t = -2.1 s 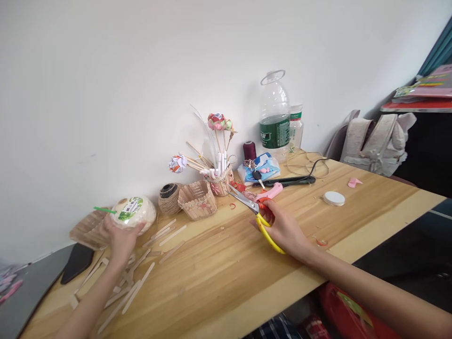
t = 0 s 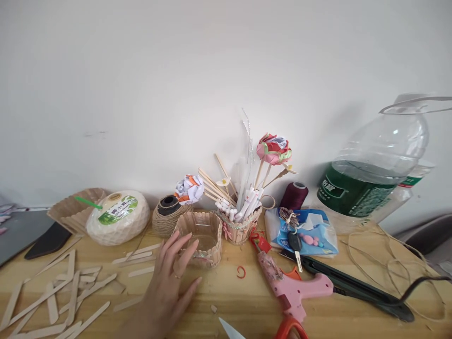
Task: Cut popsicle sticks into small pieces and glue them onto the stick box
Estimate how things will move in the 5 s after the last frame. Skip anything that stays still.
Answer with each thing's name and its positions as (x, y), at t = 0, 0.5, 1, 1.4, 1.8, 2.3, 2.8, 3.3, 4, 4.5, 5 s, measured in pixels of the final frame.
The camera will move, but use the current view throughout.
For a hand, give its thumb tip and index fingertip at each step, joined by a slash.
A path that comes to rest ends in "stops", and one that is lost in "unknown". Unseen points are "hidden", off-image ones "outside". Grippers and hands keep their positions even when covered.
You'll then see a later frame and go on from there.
scissors with red and yellow handles: hidden hidden outside outside outside (213, 279) (196, 300) (192, 306) (179, 312) (188, 312) (181, 302)
popsicle stick box with pink flower: (201, 237) (201, 237) (201, 237) (194, 248) (182, 263) (169, 277) (172, 286) (169, 294) (158, 296) (157, 293) (154, 299)
left hand: (191, 270)/(197, 244) (192, 267)/(198, 242) (190, 258)/(195, 239) (163, 267)/(179, 259) (161, 289)/(175, 288) (149, 265)/(160, 264) (162, 260)/(171, 244) outside/(157, 260) outside/(140, 266) outside/(139, 263) outside/(136, 271)

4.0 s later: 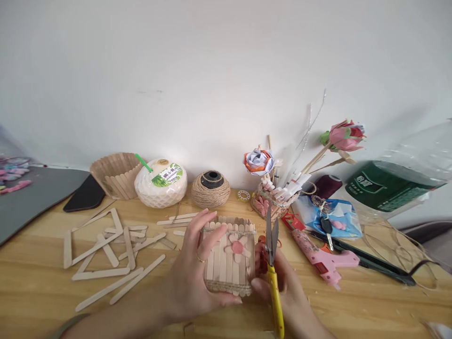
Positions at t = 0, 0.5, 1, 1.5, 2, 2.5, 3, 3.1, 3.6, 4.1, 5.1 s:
scissors with red and yellow handles: (271, 267) (275, 271) (272, 264) (285, 248) (270, 245) (262, 245) (314, 288) stops
popsicle stick box with pink flower: (229, 256) (227, 254) (229, 258) (216, 237) (210, 225) (214, 226) (221, 218) (226, 222) (223, 225) (220, 230) (229, 251)
left hand: (239, 292)/(227, 228) (239, 291)/(225, 225) (240, 294)/(228, 231) (229, 270)/(199, 209) (221, 257)/(190, 204) (225, 263)/(196, 204) (239, 250)/(209, 202) (242, 253)/(213, 204) (236, 260)/(214, 210) (231, 265)/(213, 214) (230, 302)/(230, 243)
right hand: (253, 275)/(256, 263) (251, 278)/(256, 264) (243, 274)/(255, 257) (284, 261)/(280, 248) (277, 259)/(276, 241) (275, 255)/(273, 236) (290, 247)/(291, 251) (283, 254)/(274, 251) (207, 337)/(193, 330) (198, 331)/outside (256, 262)/(260, 243)

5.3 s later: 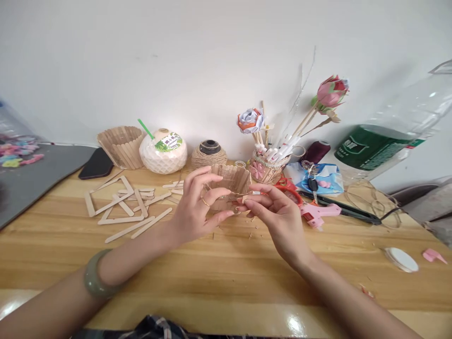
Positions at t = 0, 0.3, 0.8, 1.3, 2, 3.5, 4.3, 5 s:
small popsicle stick piece: (240, 200) (243, 204) (246, 208) (243, 209) (243, 208) (245, 212) hidden hidden
left hand: (233, 210)/(231, 193) (240, 206)/(245, 205) (239, 207)/(243, 214) (240, 209)/(240, 211) (241, 210)/(240, 213) (233, 205)/(236, 198) (201, 230)/(204, 236) (215, 222)/(214, 230)
right hand: (246, 200)/(250, 189) (246, 208)/(250, 196) (247, 213)/(251, 200) (247, 213)/(239, 216) (245, 212)/(243, 219) (245, 210)/(248, 220) (236, 235)/(234, 246) (233, 238)/(230, 242)

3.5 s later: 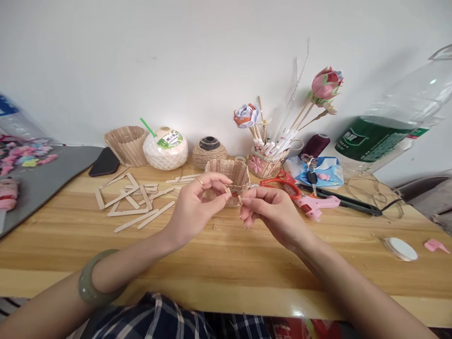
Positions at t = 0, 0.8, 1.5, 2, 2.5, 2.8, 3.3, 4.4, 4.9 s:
small popsicle stick piece: (239, 200) hidden hidden (224, 210) stops
left hand: (229, 194)/(232, 188) (202, 221)/(205, 227) (215, 214)/(214, 221) (216, 208)/(218, 213) (222, 208)/(229, 206) (221, 205)/(222, 205) (222, 205)/(224, 207) (225, 209)/(223, 205) (222, 207)/(217, 205)
right hand: (239, 198)/(242, 207) (235, 226)/(233, 235) (232, 229)/(229, 232) (225, 208)/(228, 216) (225, 205)/(227, 215) (226, 204)/(229, 214) (225, 207)/(227, 214) stops

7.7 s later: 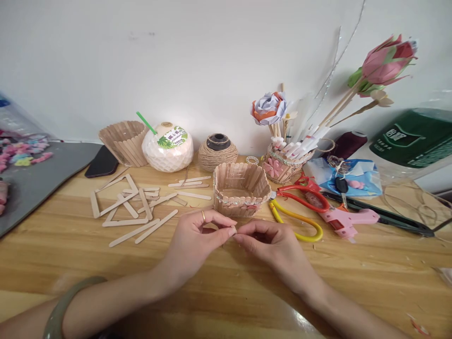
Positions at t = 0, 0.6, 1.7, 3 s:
left hand: (234, 229)/(235, 227) (233, 226)/(236, 223) (234, 232)/(236, 232) (229, 234)/(219, 229)

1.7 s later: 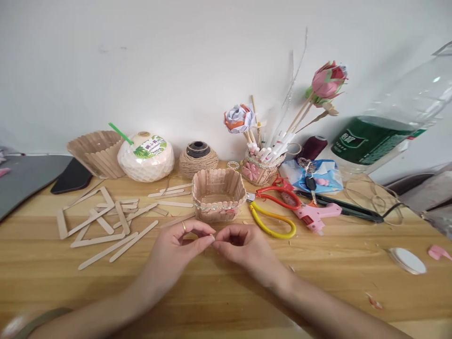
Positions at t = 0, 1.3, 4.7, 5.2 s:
left hand: (212, 236)/(214, 236) (208, 240)/(200, 236) unknown
right hand: (212, 245)/(213, 250) (211, 240)/(212, 244) (244, 206)/(229, 200) (258, 220)/(252, 227)

